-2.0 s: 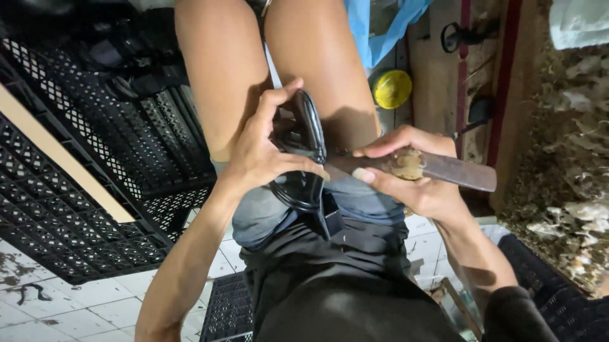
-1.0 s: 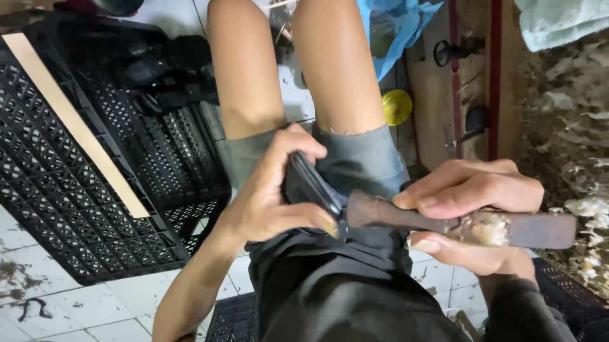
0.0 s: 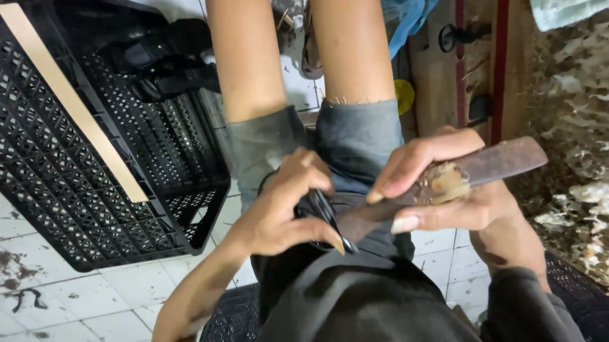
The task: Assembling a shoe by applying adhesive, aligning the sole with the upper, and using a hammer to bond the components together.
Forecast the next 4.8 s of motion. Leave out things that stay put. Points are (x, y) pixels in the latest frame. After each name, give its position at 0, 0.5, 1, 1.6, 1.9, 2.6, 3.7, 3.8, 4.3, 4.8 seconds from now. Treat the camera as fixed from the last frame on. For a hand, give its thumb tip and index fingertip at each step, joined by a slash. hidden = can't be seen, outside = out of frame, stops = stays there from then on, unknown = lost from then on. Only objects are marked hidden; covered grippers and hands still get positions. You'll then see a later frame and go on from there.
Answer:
black strappy heeled sandal: (322, 214) (333, 231) (312, 125) (309, 120) (308, 117) (301, 122) (313, 126) (313, 136) stops
rusty cobbler's hammer: (442, 182) (432, 175) (427, 216) (453, 224) (442, 202) (406, 164) (379, 188) (374, 199) (406, 169) (386, 141)
left hand: (337, 240)/(332, 198) (339, 240)/(344, 216) (381, 208)/(375, 175) (353, 197)/(324, 139) (349, 194)/(321, 143) (330, 192)/(311, 147) (290, 161)/(298, 131) (278, 141)/(289, 118) (318, 186)/(297, 101) (320, 182)/(302, 104)
right hand: (393, 223)/(385, 190) (391, 214)/(381, 185) (375, 233)/(396, 182) (393, 217)/(401, 199) (392, 204)/(400, 187) (373, 180)/(370, 161) (344, 190)/(350, 176) (347, 200)/(352, 186) (374, 180)/(375, 160) (357, 164)/(356, 152)

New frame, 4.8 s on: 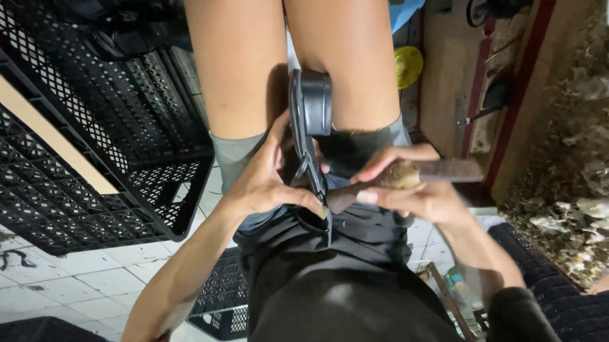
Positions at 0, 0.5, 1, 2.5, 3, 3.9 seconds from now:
black strappy heeled sandal: (309, 157) (310, 153) (308, 152) (314, 158) (306, 141) (308, 142)
rusty cobbler's hammer: (402, 175) (419, 197) (408, 187) (418, 195) (402, 147) (414, 142)
left hand: (317, 211)/(299, 106) (321, 208)/(277, 90) (315, 209)/(275, 89) (313, 175)/(297, 64) (305, 172)/(299, 67) (300, 162)/(294, 64)
right hand: (364, 199)/(363, 184) (381, 215)/(378, 191) (368, 210)/(366, 188) (367, 198)/(377, 176) (349, 162)/(355, 141) (361, 162)/(364, 136)

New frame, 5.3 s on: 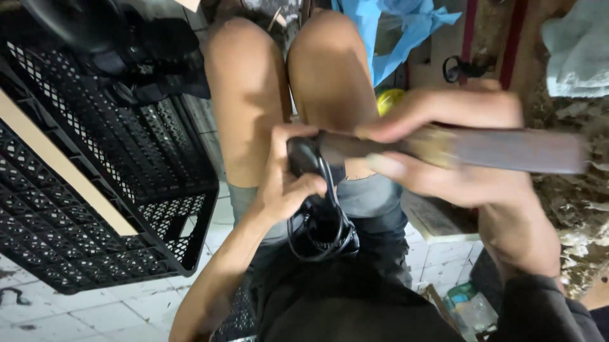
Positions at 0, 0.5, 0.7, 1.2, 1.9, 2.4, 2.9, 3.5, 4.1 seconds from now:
black strappy heeled sandal: (319, 198) (340, 255) (341, 264) (323, 287) (323, 271) (327, 212) (325, 201) (331, 211) (325, 204)
rusty cobbler's hammer: (438, 148) (554, 295) outside outside (446, 320) (395, 214) (391, 220) (411, 238) (384, 229)
left hand: (328, 187)/(315, 133) (368, 290)/(350, 228) (370, 292)/(355, 227) (356, 298)/(333, 263) (311, 207)/(337, 220) (289, 117)/(327, 138) (299, 107)/(328, 129) (335, 219)/(315, 133) (330, 206)/(314, 129)
right hand: (367, 161)/(370, 141) (393, 244)/(404, 235) outside outside/(408, 328) (403, 301)/(404, 293) (352, 202)/(355, 190) (358, 207)/(357, 195) (379, 228)/(381, 215) (360, 221)/(357, 216)

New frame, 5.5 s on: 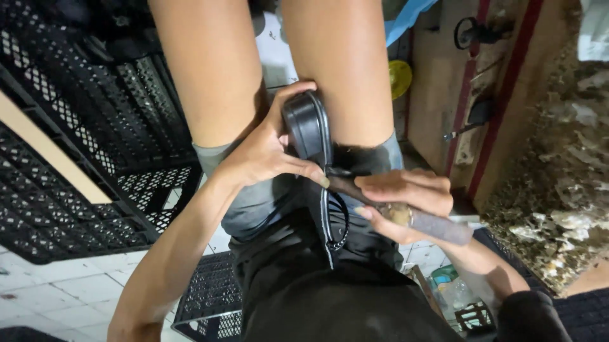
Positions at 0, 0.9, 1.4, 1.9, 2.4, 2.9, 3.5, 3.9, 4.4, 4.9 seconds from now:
black strappy heeled sandal: (322, 173) (321, 179) (323, 176) (324, 179) (322, 179) (319, 180) (316, 180) (274, 199) (306, 249) (327, 186)
rusty cobbler's hammer: (398, 214) (388, 216) (411, 213) (400, 224) (403, 247) (399, 252) (414, 264) (380, 273) (370, 258) (428, 202)
left hand: (321, 187)/(310, 87) (328, 175)/(311, 89) (322, 227)/(291, 117) (324, 236)/(293, 125) (321, 244)/(305, 147) (321, 253)/(311, 151) (324, 243)/(299, 162) (283, 279)/(241, 222) (303, 254)/(295, 198) (325, 182)/(296, 98)
right hand: (360, 205)/(363, 191) (358, 203)/(356, 192) (373, 213)/(373, 200) (362, 235)/(360, 220) (364, 252)/(362, 241) (363, 256)/(361, 247) (369, 257)/(370, 239) (326, 275)/(338, 247) (324, 263)/(334, 229) (374, 200)/(384, 174)

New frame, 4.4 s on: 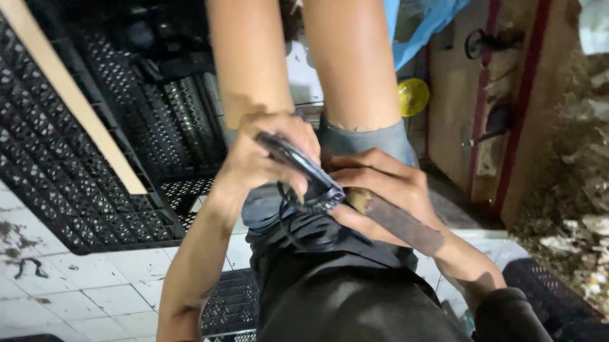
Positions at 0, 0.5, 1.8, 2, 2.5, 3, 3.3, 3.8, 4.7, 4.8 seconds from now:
black strappy heeled sandal: (306, 185) (332, 154) (325, 151) (331, 159) (297, 109) (333, 96) (330, 93) (318, 113) (357, 121) (353, 122)
rusty cobbler's hammer: (366, 203) (425, 161) hidden hidden hidden hidden hidden hidden hidden hidden
left hand: (304, 190)/(298, 138) (331, 147)/(307, 76) (329, 168)/(332, 128) (324, 168)/(333, 135) (253, 104)/(260, 109) (283, 147)/(309, 108) (300, 149)/(307, 99) (318, 128)/(306, 97) (364, 141)/(360, 112) (363, 140)/(361, 120)
right hand: (324, 209)/(334, 176) (375, 161)/(384, 138) unknown

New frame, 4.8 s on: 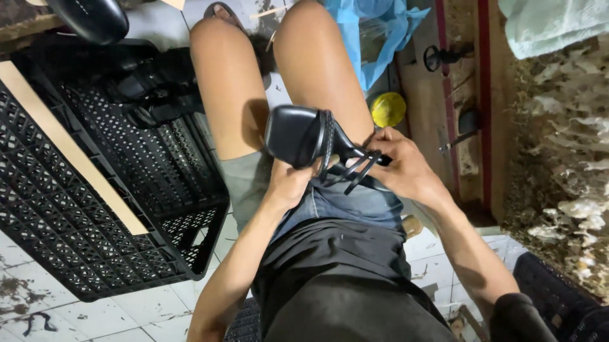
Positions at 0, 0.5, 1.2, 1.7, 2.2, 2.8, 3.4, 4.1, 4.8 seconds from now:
black strappy heeled sandal: (322, 147) (326, 139) (295, 177) (307, 184) (304, 182) (321, 154) (301, 133) (294, 152) (309, 139)
left hand: (334, 162)/(329, 145) (307, 178)/(306, 140) (314, 196)/(304, 185) (315, 197)/(310, 203) (316, 204)/(308, 208) (304, 199)/(281, 173) (290, 200)/(296, 205) (251, 134)/(251, 128) (286, 134)/(277, 134)
right hand: (352, 167)/(366, 163) (351, 164)/(363, 163) (316, 215)/(322, 180) (323, 198)/(339, 205) (319, 211)/(336, 202) (343, 172)/(349, 192) (325, 228)/(326, 183) (339, 186)/(351, 164) (335, 176)/(355, 136)

